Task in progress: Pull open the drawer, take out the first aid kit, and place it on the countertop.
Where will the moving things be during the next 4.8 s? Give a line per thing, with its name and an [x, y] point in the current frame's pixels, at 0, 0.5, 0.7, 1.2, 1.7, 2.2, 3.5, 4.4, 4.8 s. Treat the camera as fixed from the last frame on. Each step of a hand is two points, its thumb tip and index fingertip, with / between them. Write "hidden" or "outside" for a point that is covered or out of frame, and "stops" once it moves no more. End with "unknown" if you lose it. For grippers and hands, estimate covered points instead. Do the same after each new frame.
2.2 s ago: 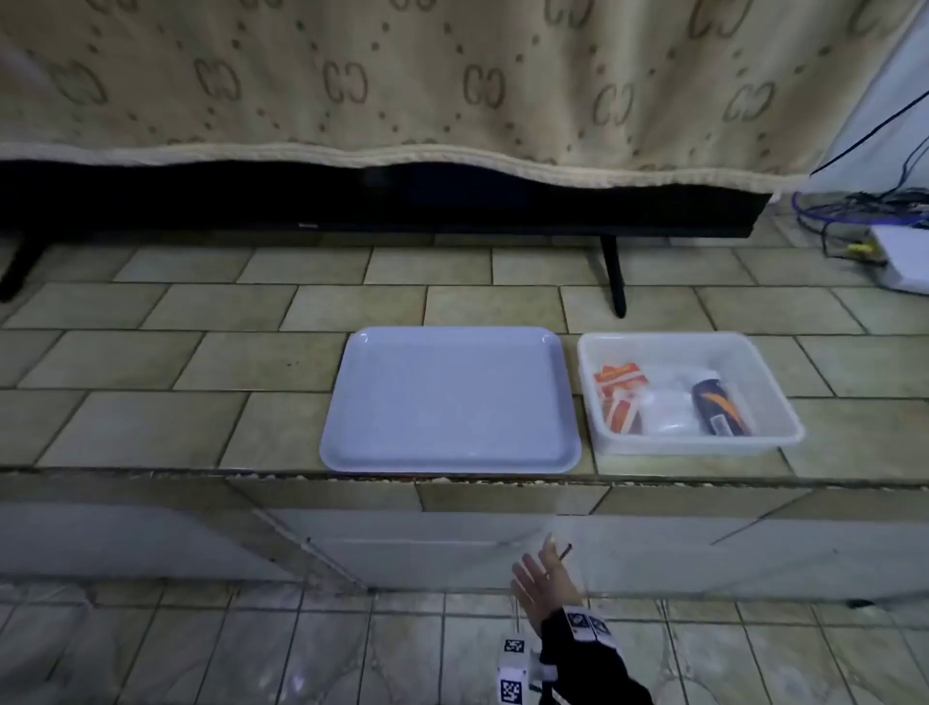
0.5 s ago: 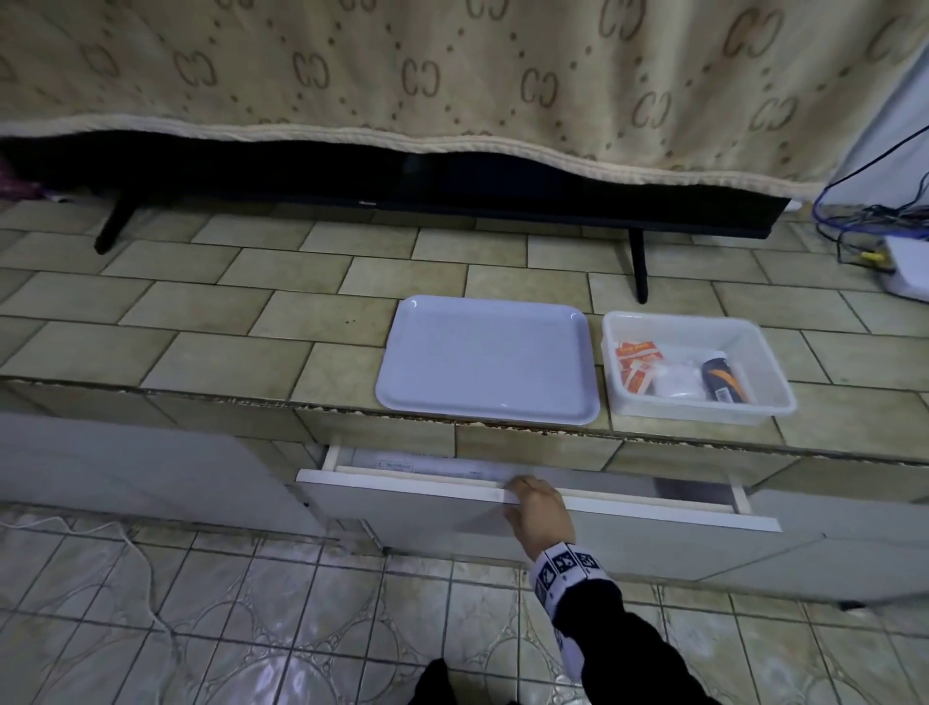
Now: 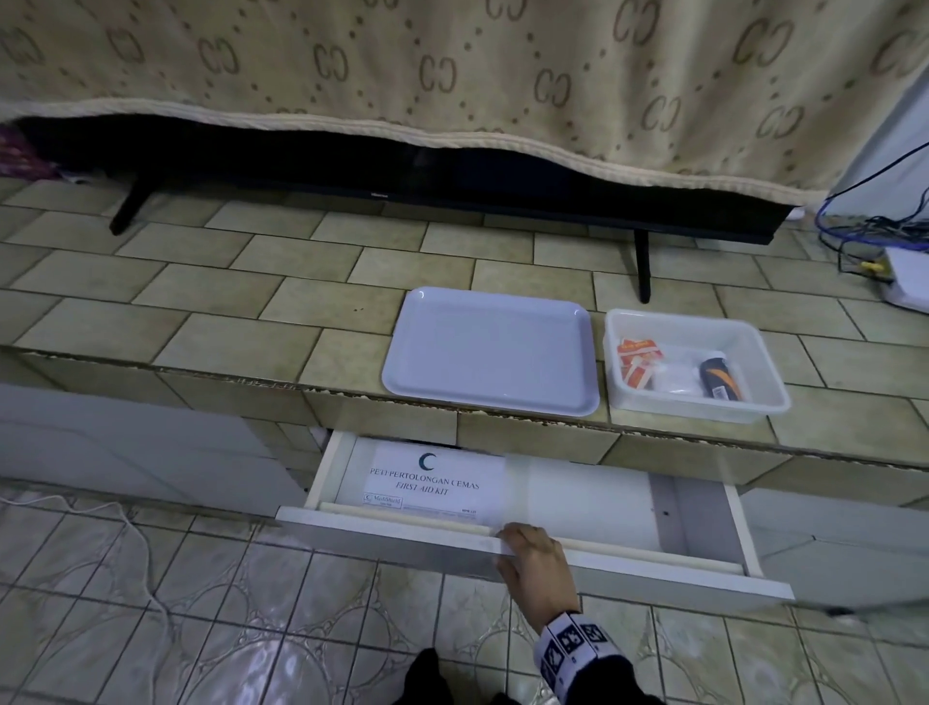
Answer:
white first aid kit: [427, 484] [427, 484] [427, 484] [415, 522] [427, 499] [432, 506] [284, 435] [264, 299] [256, 300]

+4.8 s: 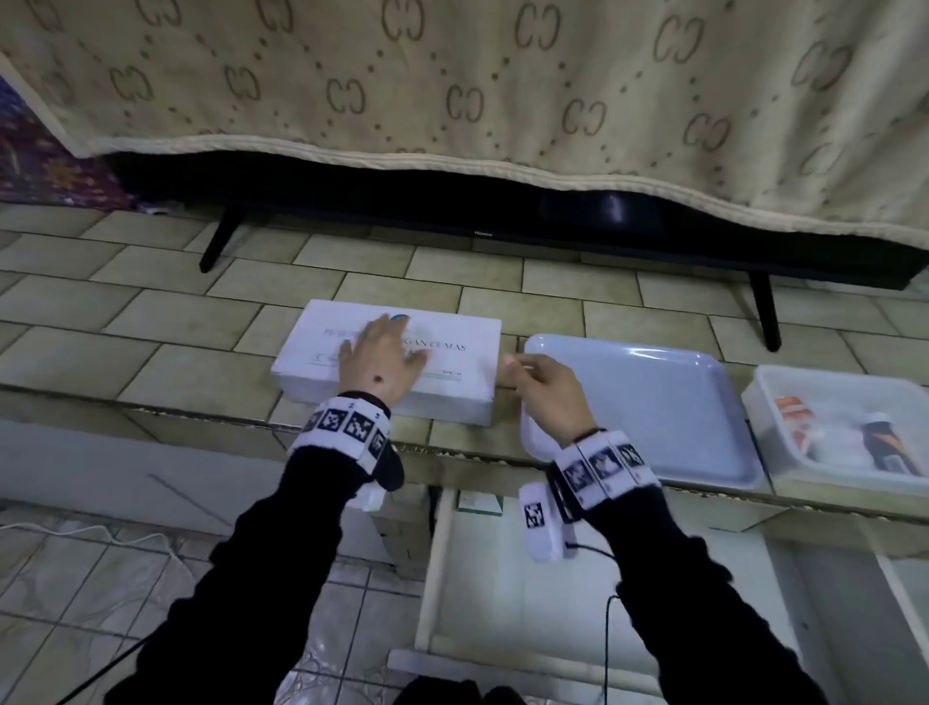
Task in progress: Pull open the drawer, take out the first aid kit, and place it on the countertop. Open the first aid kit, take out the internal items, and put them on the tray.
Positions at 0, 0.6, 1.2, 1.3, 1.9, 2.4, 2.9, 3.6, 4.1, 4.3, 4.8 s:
white drawer: [668, 611] [652, 612] [636, 567] [631, 560] [630, 559] [584, 554] stops
white first aid kit: [392, 359] [393, 362] [393, 362] [393, 362] [393, 362] [393, 362] [391, 357] [409, 347] [393, 344] [395, 345] [406, 344]
left hand: [426, 346]/[398, 310] [477, 370]/[451, 340] [475, 369]/[450, 339] [474, 370]/[449, 340] [474, 369]/[453, 339] [472, 367]/[446, 336] [393, 372]/[339, 367] [401, 346]/[387, 309] [416, 412]/[430, 406] [319, 424]/[353, 413] [305, 378]/[344, 367]
right hand: [504, 358]/[506, 368] outside [631, 614]/[623, 642] [628, 590]/[614, 618] [612, 539]/[595, 529] [544, 442]/[536, 439] [455, 322]/[457, 307] [458, 326]/[469, 333] [465, 308]/[440, 280] [471, 361]/[461, 325] [455, 406]/[465, 366]

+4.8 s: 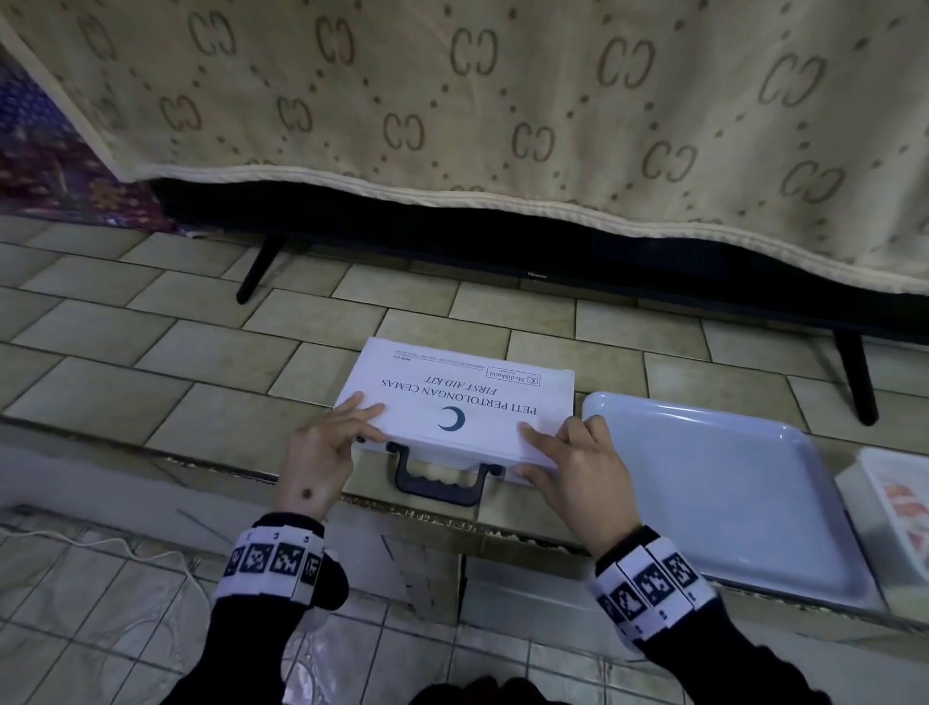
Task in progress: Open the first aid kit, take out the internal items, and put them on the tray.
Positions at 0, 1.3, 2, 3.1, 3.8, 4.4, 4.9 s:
white first aid kit: [457, 407] [454, 421] [472, 387] [461, 359] [459, 355] [468, 363] [457, 361]
white paper sheet: hidden hidden [424, 315] [424, 315] [424, 308] [501, 164] [633, 458]
left hand: [345, 438]/[391, 434] [348, 407]/[313, 414] [346, 242]/[354, 259] [390, 225]/[398, 247] [383, 220]/[386, 260] [385, 231]/[390, 257] [412, 241]/[399, 246]
right hand: [511, 481]/[523, 435] [555, 450]/[580, 439] [585, 268]/[583, 291] [442, 303]/[440, 246] [434, 261]/[441, 269] [580, 162]/[582, 155] [693, 474]/[672, 455]

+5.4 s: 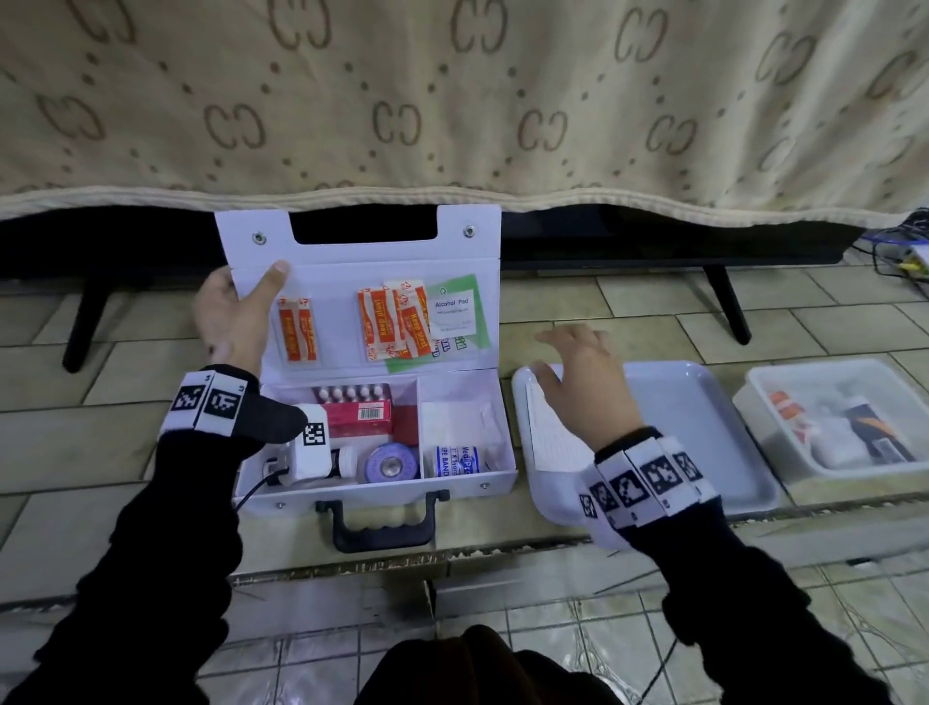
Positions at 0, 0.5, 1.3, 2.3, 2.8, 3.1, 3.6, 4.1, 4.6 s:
green leaflet: [440, 327] [440, 327] [418, 337] [494, 195] [561, 425] [543, 408] stops
narrow orange plaster strip: [298, 330] [298, 330] [298, 330] [298, 330] [298, 330] [298, 330] [298, 330] [293, 332] [283, 288]
left hand: [281, 258]/[264, 263] [279, 261]/[261, 262] [279, 264]/[259, 263] [278, 265]/[264, 264] [284, 265]/[271, 268] [283, 266]/[271, 263] [248, 241]/[269, 266] [239, 258]/[258, 270] [240, 258]/[260, 270]
right hand: [538, 359]/[536, 327] [463, 323]/[427, 263] [452, 292]/[435, 281] [543, 190]/[545, 161] [571, 433]/[579, 416] [562, 411]/[576, 391] [330, 322]/[322, 309] [303, 289]/[300, 286] [293, 248]/[294, 253]

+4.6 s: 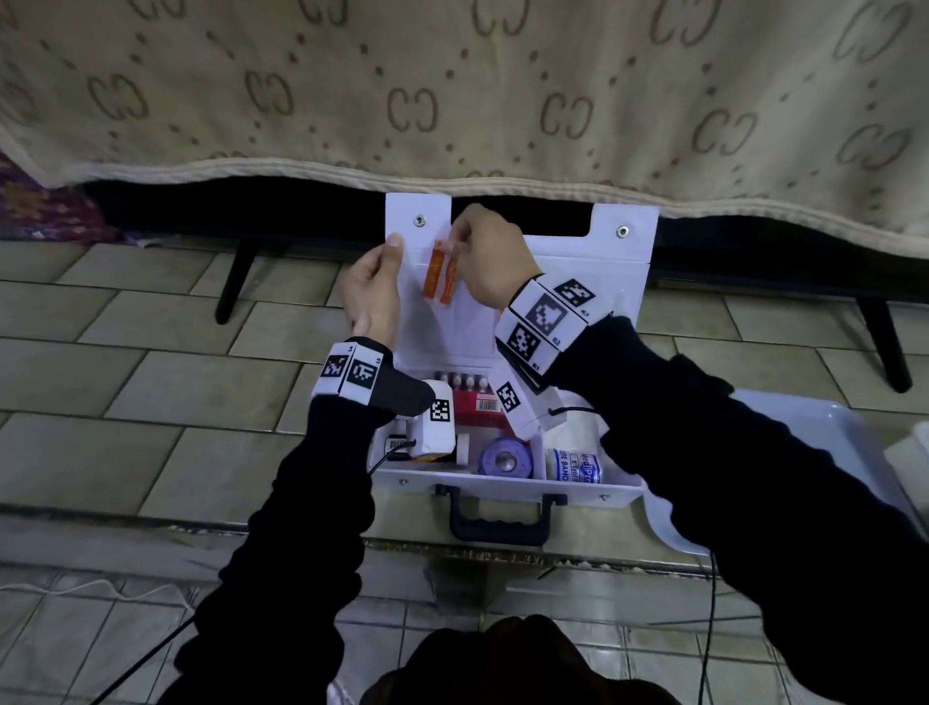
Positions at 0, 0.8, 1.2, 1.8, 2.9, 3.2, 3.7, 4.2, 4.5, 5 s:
narrow orange plaster strip: [441, 272] [669, 435] [668, 450] stops
bunch of orange plasters: [545, 313] [545, 313] [545, 313] [540, 323] [539, 321] [537, 300] [541, 283] [541, 295] [557, 270] [686, 244]
left hand: [396, 238]/[412, 251] [460, 262]/[393, 245] stops
right hand: [451, 234]/[451, 239] [673, 415]/[677, 411] [626, 300]/[606, 282] [527, 280]/[518, 283] [529, 285]/[526, 285] [535, 263]/[530, 266] [533, 251]/[523, 248] [539, 265]/[531, 254] [547, 241]/[539, 228] [673, 221]/[685, 213]

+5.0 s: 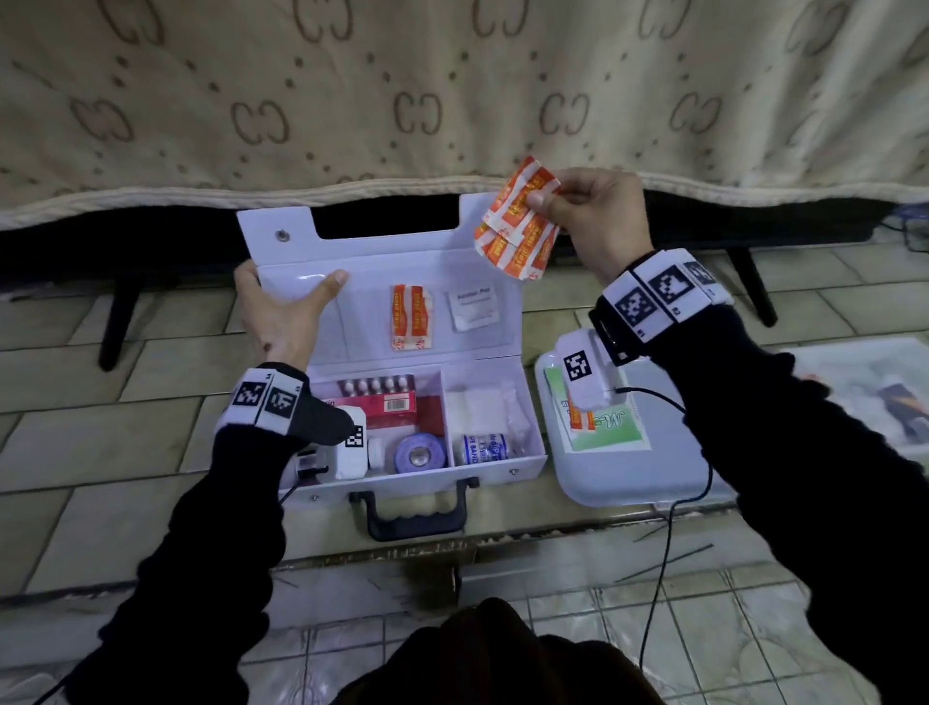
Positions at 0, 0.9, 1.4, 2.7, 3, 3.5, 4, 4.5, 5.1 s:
bunch of orange plasters: [518, 221] [585, 379] [574, 402] stops
wide orange plaster strip: [411, 317] [411, 317] [411, 317] [536, 261] [594, 371] [569, 396] stops
white alcohol pad packet: [473, 305] [473, 305] [473, 305] [473, 305] [473, 305] [473, 305] [473, 305] [471, 312] [469, 280]
right hand: [527, 201]/[532, 192] [586, 365]/[565, 351] [459, 280]/[437, 241] [549, 236]/[539, 226] [594, 347]/[589, 345] [559, 296]/[550, 273] [499, 316]/[460, 264] [490, 306]/[470, 300] [479, 274]/[460, 272]

